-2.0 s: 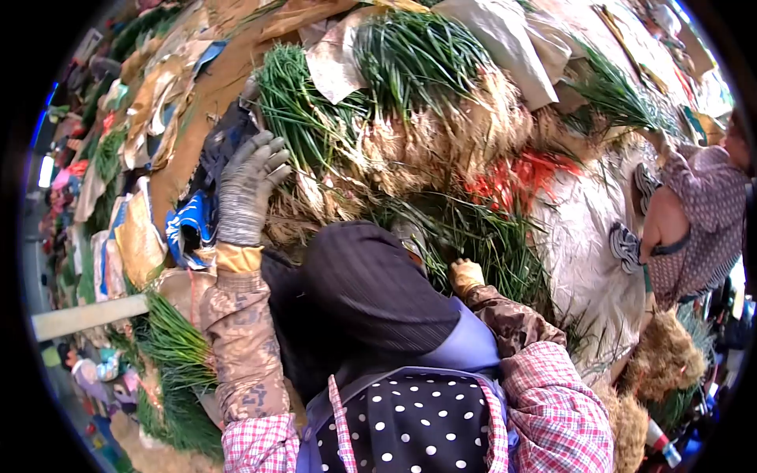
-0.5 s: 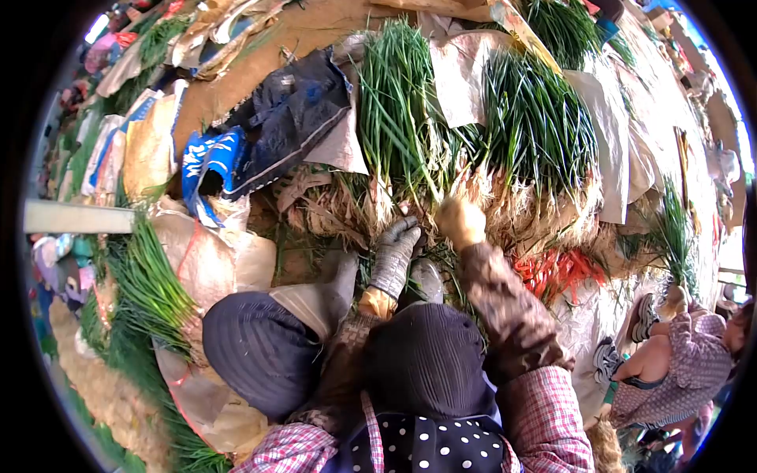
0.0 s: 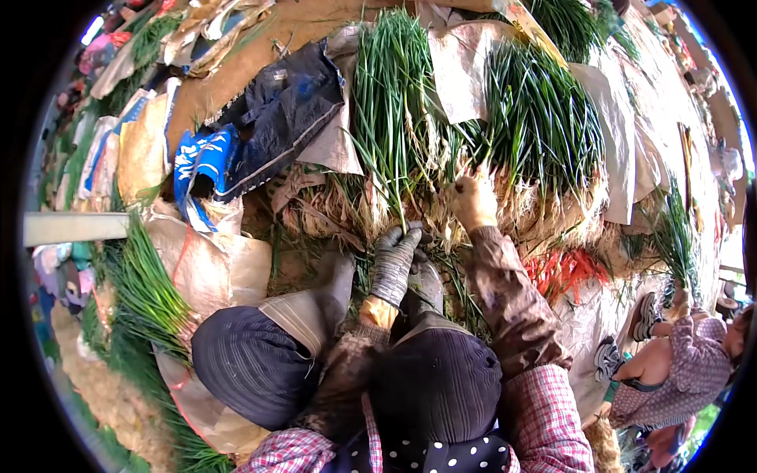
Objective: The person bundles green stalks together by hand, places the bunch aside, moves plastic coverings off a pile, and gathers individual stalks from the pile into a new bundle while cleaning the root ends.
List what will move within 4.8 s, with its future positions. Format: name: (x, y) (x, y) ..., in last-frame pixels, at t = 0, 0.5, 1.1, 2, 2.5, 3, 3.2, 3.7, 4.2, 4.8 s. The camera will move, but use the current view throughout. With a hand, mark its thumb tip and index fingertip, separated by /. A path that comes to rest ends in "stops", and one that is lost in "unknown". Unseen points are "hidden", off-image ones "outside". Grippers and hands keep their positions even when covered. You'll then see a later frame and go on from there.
bunch of green onions: (396, 189) (416, 210) (354, 196) (413, 222) (329, 204) (352, 212) (358, 207) (359, 205) (357, 211) (360, 203)
left hand: (417, 231)/(421, 226) (440, 248)/(443, 248) (372, 237)/(378, 232) (419, 260)/(426, 270) (376, 237)/(385, 230) (393, 242)/(394, 234) (388, 241)/(388, 240) (393, 245)/(396, 242) (398, 244)/(398, 239) (392, 239)/(394, 235)
right hand: (447, 188)/(455, 194) (444, 248)/(444, 241) (444, 283)/(450, 273) (430, 247)/(431, 246) (412, 219)/(421, 218) (392, 218)/(391, 215) (405, 234)/(405, 234) (429, 199)/(437, 196) (395, 222)/(398, 214) (429, 183)/(440, 170)

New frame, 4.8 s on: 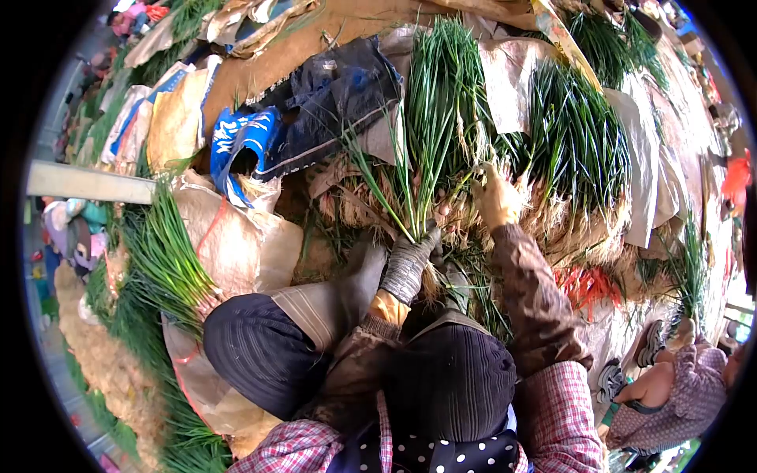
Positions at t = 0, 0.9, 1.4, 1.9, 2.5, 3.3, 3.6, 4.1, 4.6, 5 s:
bunch of green onions: (413, 195) (408, 193) (413, 199) (413, 193) (421, 198) (438, 197) (445, 206) (428, 184) (418, 200) (423, 201)
left hand: (440, 233)/(441, 230) (435, 229)/(435, 224) (436, 232)/(432, 234) (436, 229)/(435, 235) (443, 237)/(443, 231) (452, 243)/(450, 236) (466, 256)/(456, 257) (461, 233)/(469, 222) (451, 243)/(448, 237) (450, 243)/(443, 245)
right hand: (474, 186)/(484, 175) (449, 218)/(451, 220) (443, 222)/(441, 224) (464, 201)/(469, 201) (456, 226)/(463, 228) (470, 228)/(455, 229) (465, 238)/(462, 234) (459, 258)/(464, 254) (450, 265)/(455, 262) (455, 225)/(448, 229)

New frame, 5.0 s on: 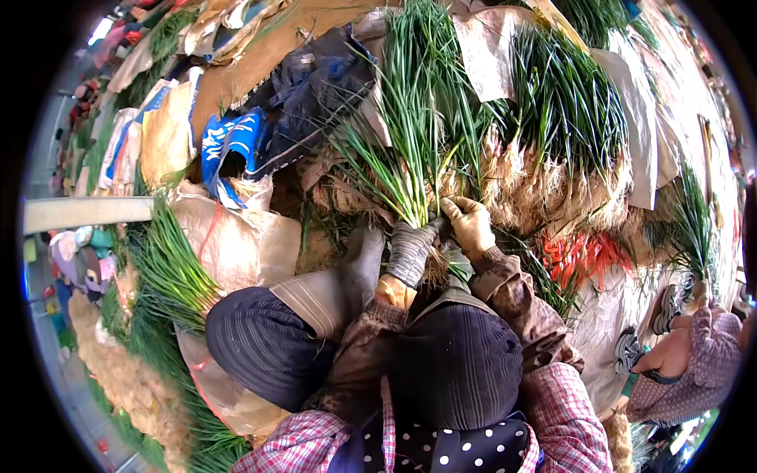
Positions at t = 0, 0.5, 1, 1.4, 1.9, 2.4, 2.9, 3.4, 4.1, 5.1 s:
bunch of green onions: (409, 180) (414, 180) (422, 182) (420, 179) (408, 171) (411, 158) (380, 164) (385, 168) (370, 164) (301, 161)
left hand: (441, 219)/(435, 221) (444, 226)/(441, 225) (448, 232)/(441, 230) (443, 225)/(436, 228) (439, 226)/(434, 220) (448, 223)/(444, 214) (427, 215)/(424, 202) (444, 224)/(432, 212) (422, 207)/(420, 194) (375, 198)/(384, 181)
right hand: (444, 200)/(439, 205) (479, 224)/(491, 215) (456, 241)/(454, 238) (454, 211)/(452, 212) (456, 223)/(463, 222) (458, 267)/(459, 258) (468, 186)/(440, 193) (461, 171)/(444, 171) (428, 184)/(435, 191) (444, 183)/(450, 184)

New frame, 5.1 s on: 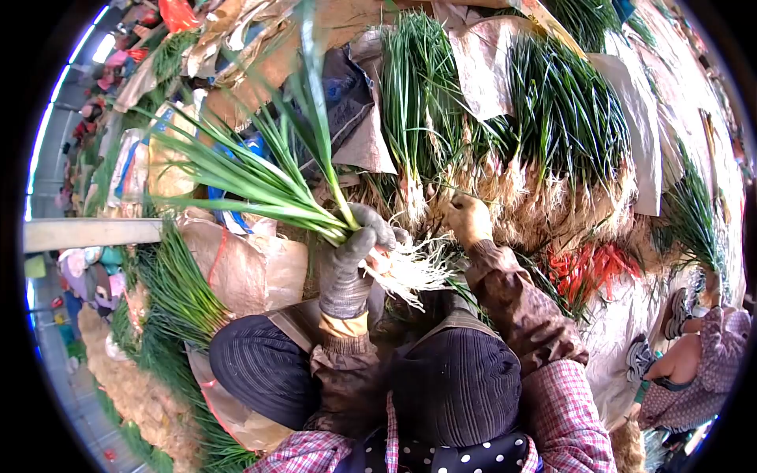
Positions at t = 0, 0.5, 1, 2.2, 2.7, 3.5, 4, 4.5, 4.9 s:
bunch of green onions: (296, 199) (339, 197) (339, 195) (397, 190) (322, 191) (351, 185) (390, 180) (419, 176) (425, 188)
left hand: (369, 232)/(378, 215) (394, 227)/(393, 220) (394, 231)/(388, 224) (442, 247)/(441, 252) (396, 229)/(396, 202) (411, 230)/(413, 217) (443, 237)/(442, 219) (472, 231)/(468, 227) (476, 241)/(472, 231)
right hand: (446, 204)/(451, 205) (447, 202)/(453, 207) (475, 300)/(480, 294) (441, 218)/(441, 222) (467, 278)/(472, 270) (474, 110)/(473, 104) (551, 179)/(558, 160) (519, 158)/(522, 160) (483, 260)/(486, 254)

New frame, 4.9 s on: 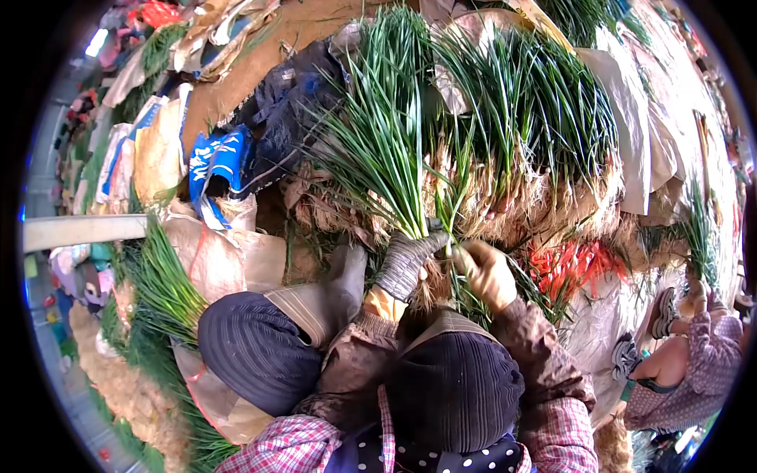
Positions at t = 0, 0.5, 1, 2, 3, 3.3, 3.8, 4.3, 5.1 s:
bunch of green onions: (395, 183) (378, 167) (392, 180) (391, 181) (400, 180) (408, 186) (407, 186) (416, 185) (385, 181)
left hand: (447, 238)/(443, 228) (427, 227)/(418, 218) (429, 234)/(433, 232) (432, 236)/(431, 227) (443, 237)/(438, 231) (443, 246)/(437, 246) (439, 240)/(435, 239) (446, 245)/(446, 237) (429, 239)/(430, 224)
right hand: (454, 258)/(458, 252) (481, 187)/(479, 197) (460, 220)/(458, 222) (501, 169)/(503, 176) (476, 159)/(485, 158) (443, 224)/(446, 219) (449, 257)/(450, 254) (449, 223)/(440, 208) (471, 324)/(472, 321)

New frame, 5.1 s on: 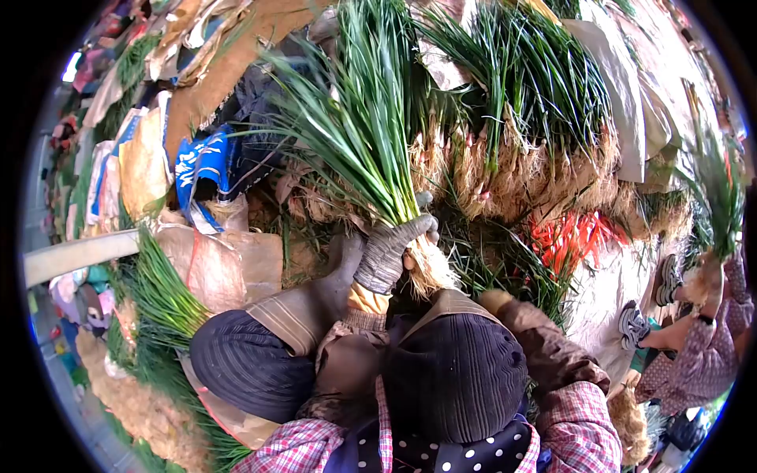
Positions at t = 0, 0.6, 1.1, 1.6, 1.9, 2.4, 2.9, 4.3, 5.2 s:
bunch of green onions: (378, 163) (422, 167) (426, 169) (430, 172) (417, 165) (412, 160) (387, 152) (376, 147) (373, 160)
left hand: (431, 220)/(429, 204) (455, 227)/(443, 228) (461, 232)/(454, 223) (468, 228)/(458, 228) (458, 225)/(456, 220) (448, 225)/(453, 223) (436, 212)/(436, 185) (435, 211)/(433, 183) (425, 210)/(420, 191)
right hand: (477, 303)/(478, 301) (461, 206)/(467, 202) (486, 203)/(485, 207) (463, 210)/(462, 208) (472, 200)/(463, 205) (452, 184)/(446, 183) (488, 183)/(496, 185) (478, 96)/(491, 100) (435, 154)/(430, 154)

